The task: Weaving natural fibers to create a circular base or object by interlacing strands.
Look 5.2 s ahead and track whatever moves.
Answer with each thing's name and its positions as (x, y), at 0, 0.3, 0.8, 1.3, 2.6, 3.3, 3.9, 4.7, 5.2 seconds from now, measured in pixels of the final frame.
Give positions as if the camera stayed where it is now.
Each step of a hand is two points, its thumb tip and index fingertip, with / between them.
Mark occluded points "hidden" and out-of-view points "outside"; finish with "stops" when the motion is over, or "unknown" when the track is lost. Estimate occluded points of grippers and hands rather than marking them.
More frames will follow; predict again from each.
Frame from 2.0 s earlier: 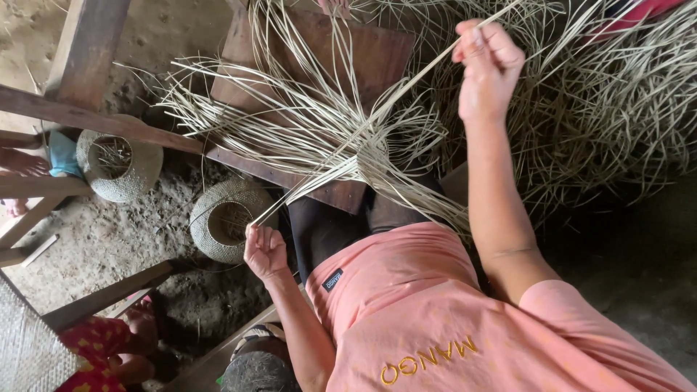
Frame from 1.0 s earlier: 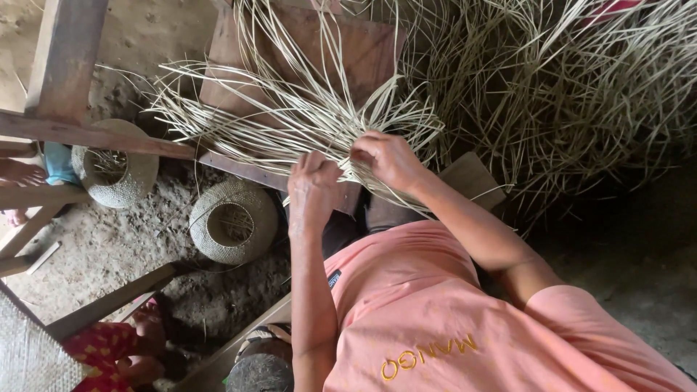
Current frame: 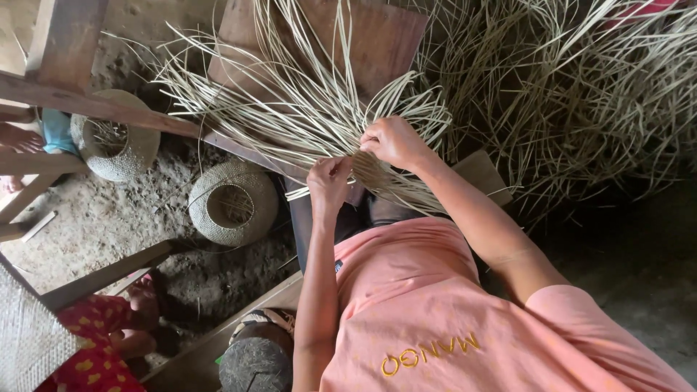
partly woven straw base with long loose strands: (368, 163) (366, 163) (365, 157) (354, 170) stops
left hand: (345, 161)/(348, 163) (342, 163)/(344, 162) (337, 167)/(339, 166) (338, 169)/(342, 169) (337, 171)/(341, 170) (336, 165)/(346, 183) (336, 167)/(343, 170) stops
right hand: (360, 149)/(365, 148) (357, 149)/(363, 146) (386, 163)/(366, 128) (341, 161)/(345, 169) (335, 164)/(349, 160) (347, 171)/(352, 173) (330, 166)/(333, 158) (338, 165)/(342, 157) (340, 154)/(339, 152)

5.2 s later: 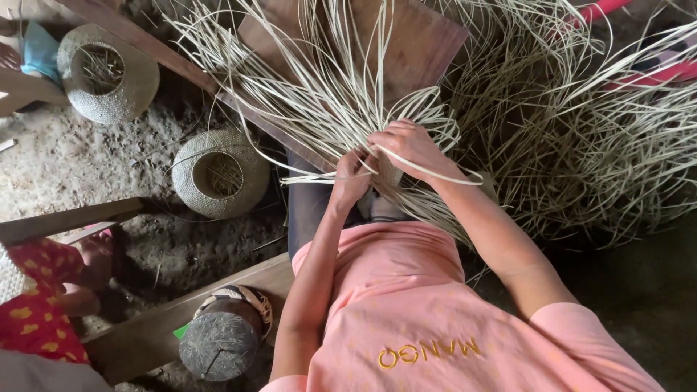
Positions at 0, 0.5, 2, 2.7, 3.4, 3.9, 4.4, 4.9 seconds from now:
partly woven straw base with long loose strands: (382, 163) (381, 166) (379, 153) (380, 154) (381, 152) (380, 148) (351, 143) (378, 145)
left hand: (374, 153)/(378, 160) (371, 151)/(376, 161) (379, 139)/(369, 139) (325, 86)/(325, 94) (362, 147)/(354, 147) (368, 136)/(364, 156) (326, 129)/(331, 146) (357, 138)/(356, 153)
right hand: (374, 146)/(374, 144) (378, 155)/(381, 158) (464, 179)/(485, 159) (376, 188)/(400, 187) (368, 196)/(391, 180) (367, 187)/(382, 181) (560, 222)/(565, 210) (402, 184)/(404, 161)

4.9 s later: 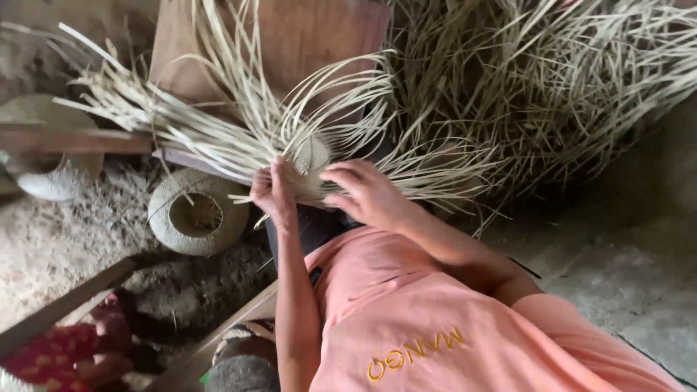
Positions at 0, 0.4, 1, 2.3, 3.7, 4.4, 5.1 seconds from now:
partly woven straw base with long loose strands: (305, 158) (305, 165) (324, 151) (340, 122) (358, 135) stops
left hand: (278, 160)/(283, 174) (234, 193)/(252, 200) (156, 161)/(169, 152) (237, 180)/(222, 178) (199, 179)/(194, 181) (203, 184)/(199, 184) (175, 234)/(170, 230)
right hand: (327, 198)/(322, 175) (307, 210)/(302, 192) (317, 196)/(305, 182) (291, 185)/(289, 161) (175, 203)/(154, 196) (179, 209)/(157, 204) (170, 195)/(152, 179)

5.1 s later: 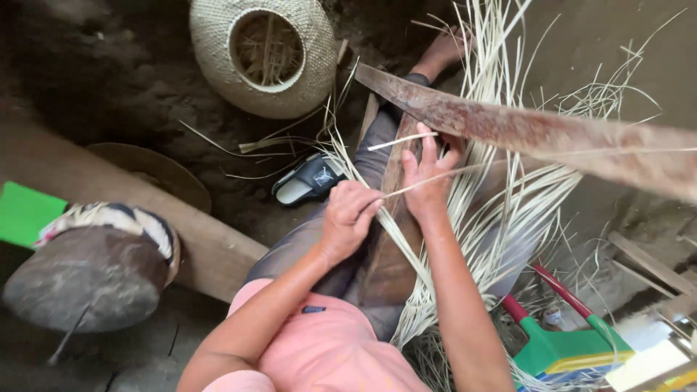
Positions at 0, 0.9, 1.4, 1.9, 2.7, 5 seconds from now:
partly woven straw base with long loose strands: (441, 278) (459, 255) (449, 233) (448, 242) (430, 234) (420, 244)
single long straw strand: (436, 179) (546, 353) (494, 326) (494, 327) (499, 268) hidden
left hand: (381, 201)/(387, 196) (459, 319)/(470, 319) (466, 322)/(473, 320) (484, 332)/(490, 330) (481, 228)/(497, 224) (473, 288)/(467, 290)
right hand: (403, 152)/(421, 126) (629, 391)/(623, 379) (546, 337)/(555, 327) (496, 336)/(499, 332) (517, 290)/(511, 289) unknown

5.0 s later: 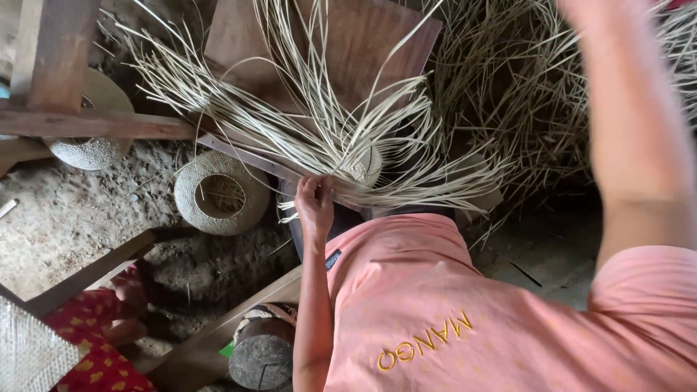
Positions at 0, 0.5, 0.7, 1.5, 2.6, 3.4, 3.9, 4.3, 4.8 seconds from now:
partly woven straw base with long loose strands: (358, 164) (359, 171) (362, 172) (366, 176) (363, 171) (367, 173) (371, 171) (373, 167) (371, 175)
left hand: (328, 181)/(330, 186) (331, 181)/(332, 181) (340, 182)/(340, 183) (349, 176)/(348, 178) (343, 178)/(346, 178) (354, 177)/(352, 174) (354, 180)/(358, 176) (354, 177)/(358, 173) (349, 173)/(352, 172)

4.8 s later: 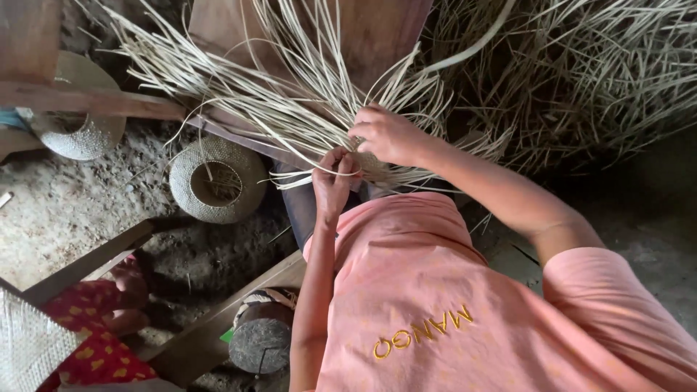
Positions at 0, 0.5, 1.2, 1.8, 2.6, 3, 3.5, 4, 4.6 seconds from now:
partly woven straw base with long loose strands: (370, 159) (368, 160) (370, 160) (366, 157) (367, 158) (372, 144) (372, 151) (374, 146) (378, 132)
left hand: (347, 156)/(351, 156) (348, 153)/(353, 157) (354, 153)/(357, 161) (347, 149)/(352, 152) (350, 145)/(350, 152) (353, 143)/(350, 151) (353, 141)/(341, 159) (352, 142)/(335, 157) (354, 129)/(339, 147)
right hand: (358, 149)/(354, 136) (352, 153)/(352, 143) (348, 145)/(352, 143) (349, 141)/(353, 141) (349, 138)/(351, 135) (345, 183)/(349, 163) (435, 152)/(441, 151) (467, 181)/(478, 160) (495, 257)/(499, 263)

